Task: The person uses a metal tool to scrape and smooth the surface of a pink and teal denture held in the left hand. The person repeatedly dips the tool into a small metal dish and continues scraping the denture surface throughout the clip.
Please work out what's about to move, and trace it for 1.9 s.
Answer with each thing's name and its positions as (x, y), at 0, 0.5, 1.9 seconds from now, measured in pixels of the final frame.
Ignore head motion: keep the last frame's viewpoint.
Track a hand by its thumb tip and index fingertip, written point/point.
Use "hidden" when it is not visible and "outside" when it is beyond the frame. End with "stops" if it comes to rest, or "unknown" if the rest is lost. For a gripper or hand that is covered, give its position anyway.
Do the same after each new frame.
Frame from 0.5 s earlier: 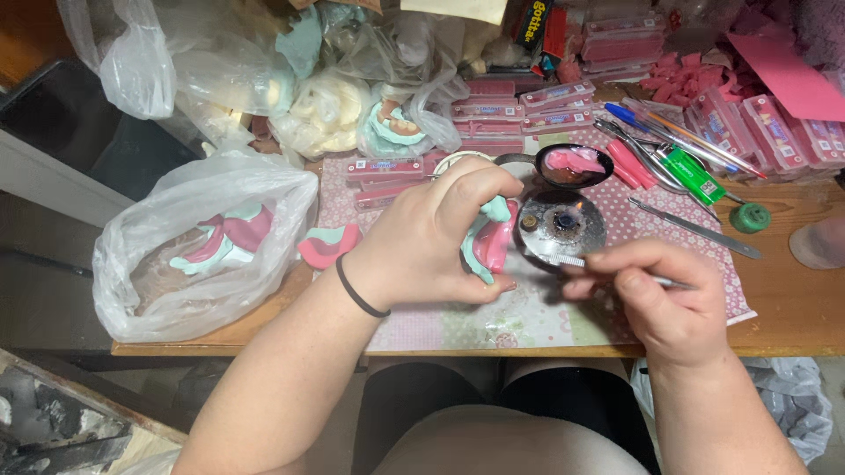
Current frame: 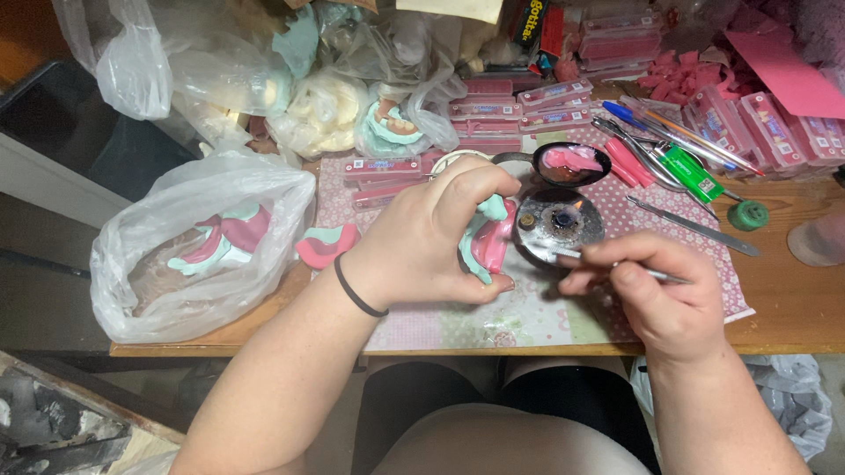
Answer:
slim metal wax tool: (618, 267) (666, 212) (582, 281)
right hand: (615, 274)/(593, 255) (676, 201)/(656, 200) (595, 295)/(572, 280)

